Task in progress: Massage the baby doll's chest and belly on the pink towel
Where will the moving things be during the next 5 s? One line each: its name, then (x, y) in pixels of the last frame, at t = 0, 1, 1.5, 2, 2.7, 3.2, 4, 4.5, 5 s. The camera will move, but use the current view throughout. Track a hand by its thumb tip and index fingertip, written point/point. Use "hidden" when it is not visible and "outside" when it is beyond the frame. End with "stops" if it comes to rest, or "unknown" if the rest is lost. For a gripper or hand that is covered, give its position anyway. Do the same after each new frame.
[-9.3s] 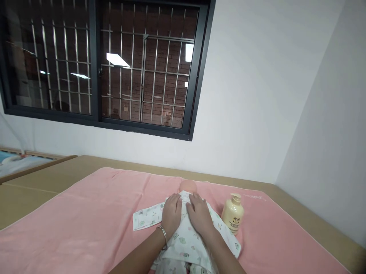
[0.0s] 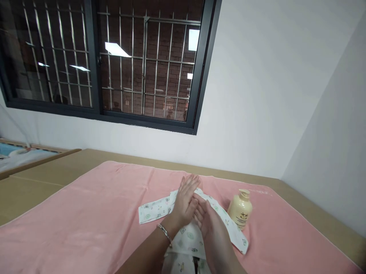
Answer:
baby doll in white patterned pajamas: (189, 230) (187, 223) (188, 223) (189, 223) (190, 224) stops
left hand: (197, 198)/(200, 180) (179, 192)/(183, 193) stops

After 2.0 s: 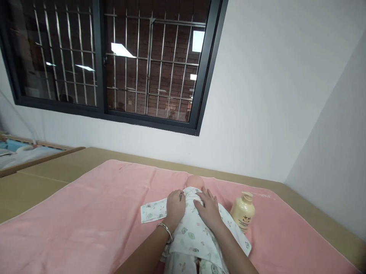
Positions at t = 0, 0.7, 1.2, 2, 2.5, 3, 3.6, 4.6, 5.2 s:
left hand: (182, 194)/(185, 195) (182, 194)/(186, 194) (182, 195)/(185, 194) (182, 195)/(185, 194) (182, 195)/(185, 194) (182, 195)/(185, 194) (182, 195)/(185, 193) (187, 194)/(190, 191) (195, 197)/(196, 193)
right hand: (197, 200)/(195, 195) (198, 198)/(200, 195) (199, 198)/(201, 194) (193, 200)/(191, 195) (189, 206)/(190, 195) (190, 205)/(189, 194) (195, 198)/(194, 196) (205, 198)/(202, 200) (202, 199)/(201, 194)

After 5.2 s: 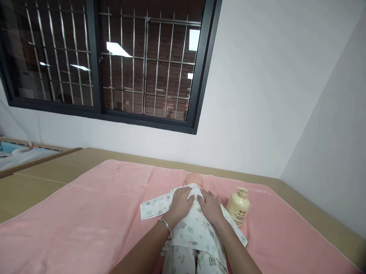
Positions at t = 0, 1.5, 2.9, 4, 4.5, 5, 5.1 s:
right hand: (199, 195)/(198, 191) (200, 196)/(199, 192) (202, 195)/(201, 199) (202, 195)/(198, 195) (202, 195)/(199, 195) (202, 194)/(198, 193) (202, 195)/(197, 197)

